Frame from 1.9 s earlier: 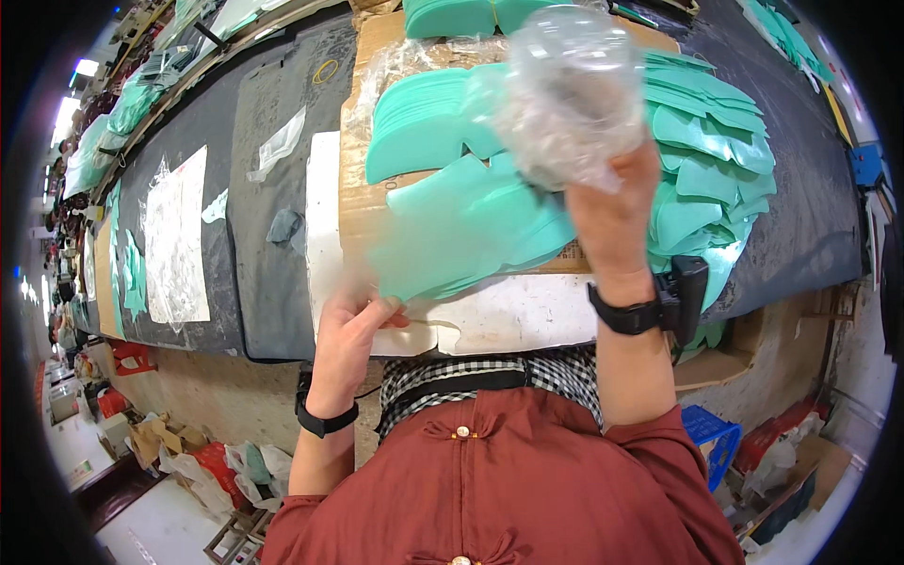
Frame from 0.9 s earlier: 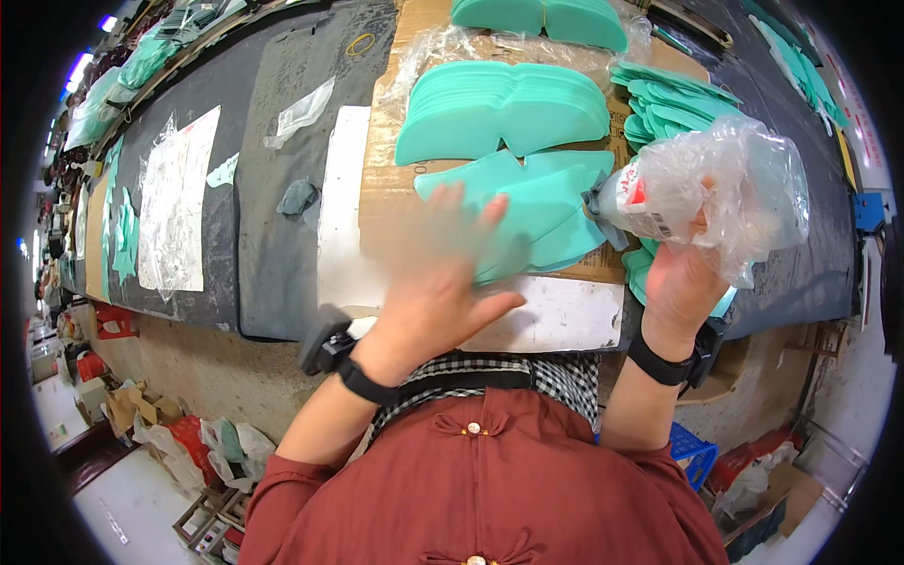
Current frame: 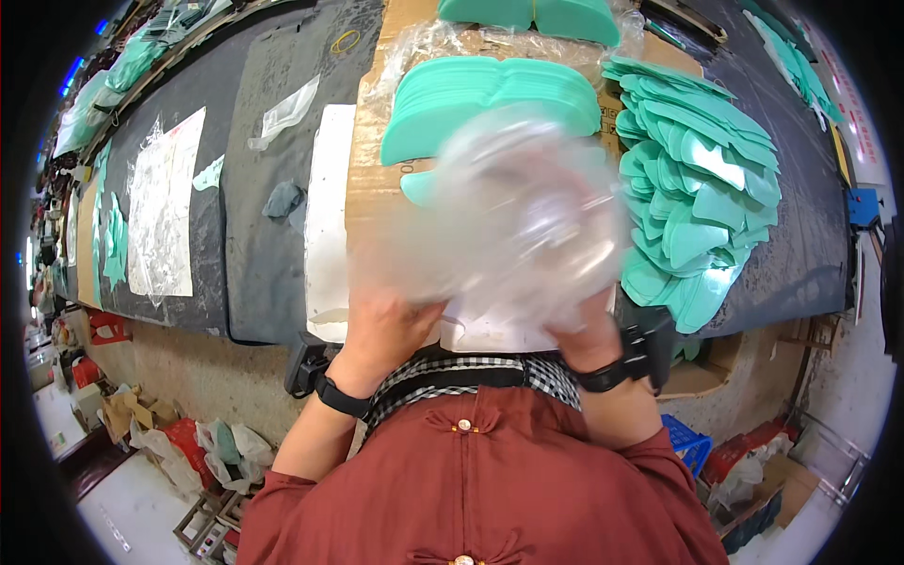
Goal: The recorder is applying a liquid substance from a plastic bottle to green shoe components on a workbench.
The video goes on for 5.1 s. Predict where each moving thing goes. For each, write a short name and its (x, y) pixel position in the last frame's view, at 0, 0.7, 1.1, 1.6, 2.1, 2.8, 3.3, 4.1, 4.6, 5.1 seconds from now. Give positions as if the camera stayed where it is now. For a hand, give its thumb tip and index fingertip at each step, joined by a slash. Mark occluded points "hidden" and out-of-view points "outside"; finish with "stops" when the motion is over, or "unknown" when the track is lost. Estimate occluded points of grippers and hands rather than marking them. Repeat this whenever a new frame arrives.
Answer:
clear plastic bottle wrapped in film: (525, 219) (691, 207) (539, 198) (504, 187) (659, 222) (324, 300) (396, 224) (564, 178) (508, 255) (680, 226)
flat green shoe piece: (473, 110) (473, 110) (473, 110) (473, 110) (473, 110) (473, 110) (473, 110) (473, 110) (473, 110) (511, 129)
left hand: (442, 297)/(450, 265) (436, 292)/(437, 267) (416, 303)/(415, 276) (337, 323)/(335, 305) (395, 308)/(396, 281) (322, 320)/(309, 293) (309, 256)/(301, 231) (374, 160)/(361, 142) (405, 162)/(389, 137) (413, 144)/(383, 129)
right hand: (514, 283)/(564, 180) (659, 223)/(713, 207) (529, 250)/(540, 187) (455, 262)/(495, 165) (626, 255)/(667, 206) (332, 317)/(330, 230) (408, 260)/(438, 172) (524, 223)/(562, 166) (532, 295)/(570, 200) (652, 267)/(683, 230)

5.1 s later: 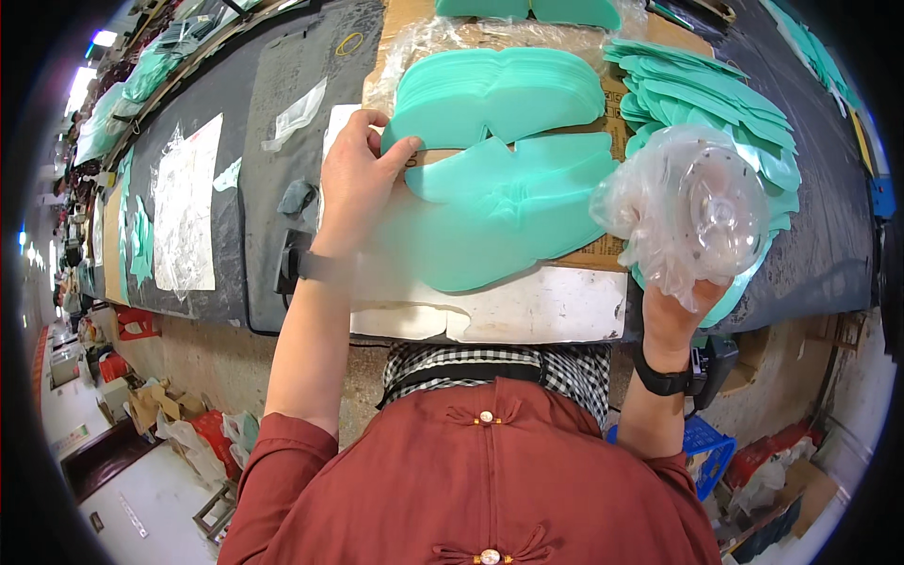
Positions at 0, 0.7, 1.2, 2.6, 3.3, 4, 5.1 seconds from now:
clear plastic bottle wrapped in film: (684, 208) (411, 333) (725, 223) (601, 107) (641, 137) (358, 234) (439, 210)
flat green shoe piece: (487, 117) (466, 120) (407, 143) (482, 236) (480, 238) hidden hidden
left hand: (412, 141)/(384, 129) (374, 152)/(374, 145) (321, 171)/(326, 163) (428, 279)/(425, 254) (430, 278)/(427, 251) (347, 271)/(378, 249) (323, 256)/(373, 239)
right hand: (654, 253)/(689, 212) (427, 343)/(411, 261) (730, 250)/(749, 212) (566, 152)/(613, 87) (604, 164)/(647, 116) (363, 274)/(381, 184) (437, 252)/(460, 178)

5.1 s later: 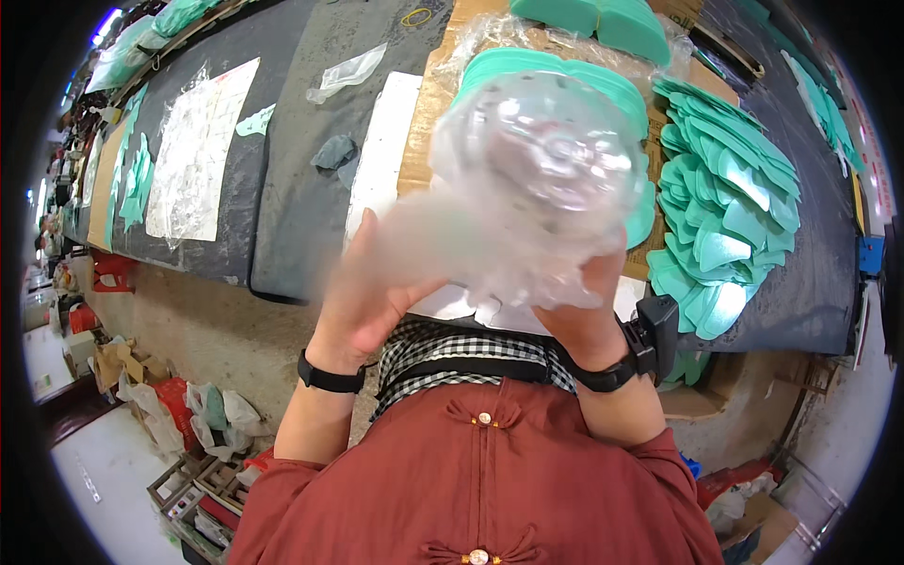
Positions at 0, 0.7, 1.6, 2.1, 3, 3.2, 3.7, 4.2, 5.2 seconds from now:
clear plastic bottle wrapped in film: (537, 184) (568, 160) (672, 111) (690, 140) (728, 211) (728, 209) (711, 186) (688, 158) (717, 145)
flat green shoe piece: hidden hidden (504, 230) (501, 219) (516, 225) stops
left hand: (365, 214)/(415, 209) (429, 246)/(438, 222) (467, 268)/(468, 248) (459, 250)/(465, 226) (502, 291)/(512, 236) (530, 275)/(546, 210) (500, 265)/(520, 220) (483, 264)/(508, 242) (483, 265)/(502, 253)
right hand: (521, 223)/(567, 159) (514, 239)/(568, 153) (645, 137)/(694, 97) (671, 164)/(710, 130) (705, 229)/(741, 218) (700, 225)/(740, 214) (663, 207)/(715, 183) (663, 195)/(672, 155) (687, 161)/(716, 138)

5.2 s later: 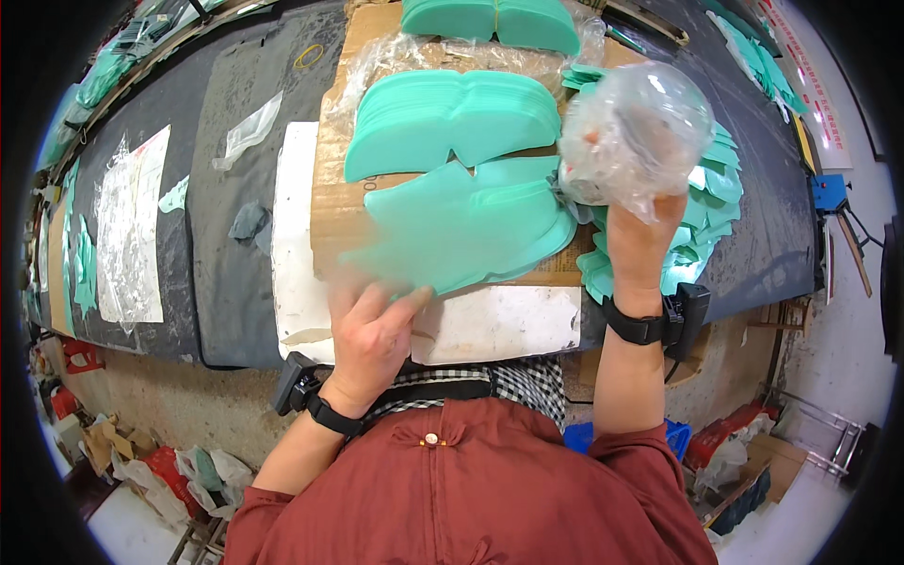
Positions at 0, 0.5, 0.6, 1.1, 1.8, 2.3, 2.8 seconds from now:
clear plastic bottle wrapped in film: (633, 138) (541, 204) (425, 242) (342, 329) (477, 326) (418, 336) (514, 138)
left hand: (410, 306)/(424, 293) (370, 328)/(377, 314) (350, 335)/(356, 321) (303, 340)/(299, 319) (290, 318)/(295, 303) (350, 301)/(335, 275) (431, 305)/(418, 254)
right hand: (600, 163)/(631, 130) (483, 264)/(517, 195) (418, 289)/(449, 202) (368, 341)/(364, 260) (467, 336)/(476, 264) (423, 342)/(430, 259) (507, 191)/(542, 127)

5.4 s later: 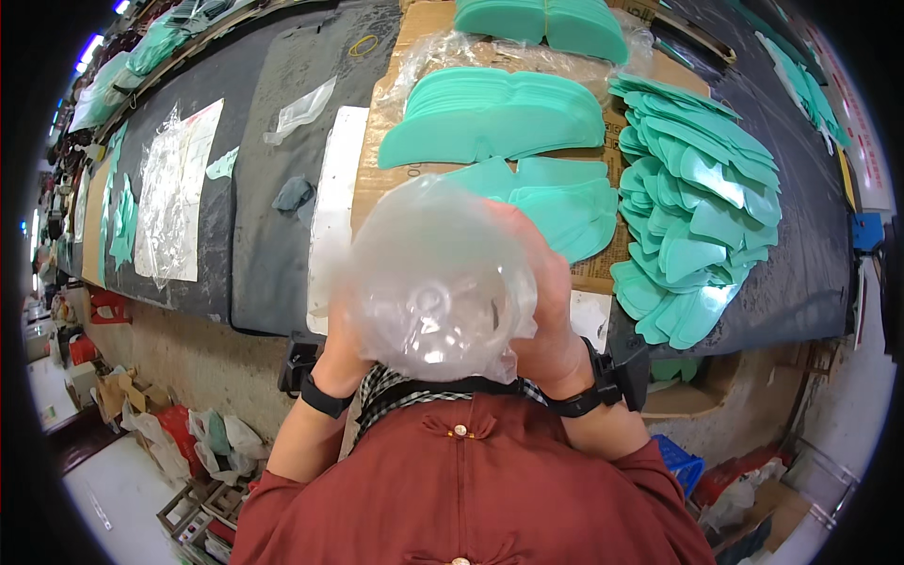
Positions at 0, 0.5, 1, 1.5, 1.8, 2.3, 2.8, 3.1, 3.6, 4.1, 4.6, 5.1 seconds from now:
clear plastic bottle wrapped in film: (438, 280) (562, 153) (613, 158) (391, 280) (420, 276) (489, 305) (666, 179) (598, 192) (470, 264) (660, 289) (724, 283) (615, 228)
left hand: (404, 287)/(404, 269) (414, 280)/(402, 270) (413, 282)/(401, 271) (375, 294)/(375, 252) (349, 279)/(380, 248) (363, 279)/(391, 252) (391, 267)/(401, 253) (355, 242)/(384, 234) (361, 267)/(379, 245) (425, 260)/(409, 243) (405, 244)/(397, 234) (410, 284)/(421, 274)
right hand: (497, 294)/(538, 194) (534, 201)/(568, 149) (596, 189)/(637, 148) (398, 300)/(420, 209) (415, 299)/(446, 212) (443, 319)/(466, 238) (625, 204)/(682, 173) (568, 235)/(601, 175) (464, 287)/(508, 202) (610, 268)/(667, 237) (738, 320)/(749, 276) (624, 276)/(613, 225)

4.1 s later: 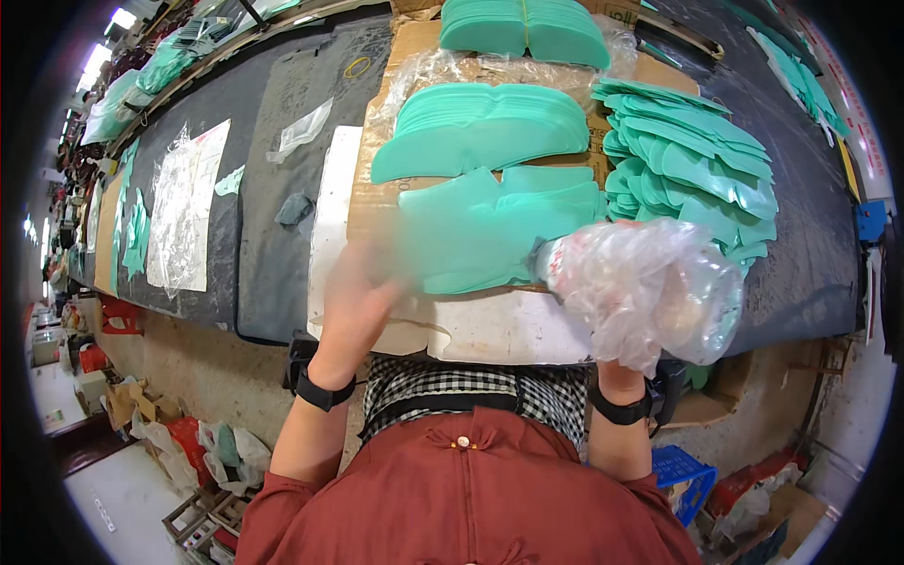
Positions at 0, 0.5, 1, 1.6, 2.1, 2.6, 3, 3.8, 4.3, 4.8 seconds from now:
clear plastic bottle wrapped in film: (643, 287) (712, 276) (596, 230) (618, 168) (546, 202) (525, 209) (616, 241) (355, 344) (349, 259) (671, 207)
left hand: (412, 271)/(397, 256) (390, 256)/(382, 246) (401, 295)/(410, 285) (405, 300)/(419, 280) (394, 303)/(410, 286) (325, 324)/(337, 305) (392, 302)/(411, 285) (309, 296)/(311, 274) (334, 222)/(330, 197) (386, 185)/(367, 163)
right hand: (591, 270)/(646, 234) (729, 313)/(739, 267) (605, 277)/(596, 228) (584, 216)/(617, 175) (516, 245)/(554, 199) (552, 236)/(473, 220) (589, 259)/(606, 220) (372, 317)/(366, 268) (371, 275)/(387, 190) (651, 228)/(666, 197)

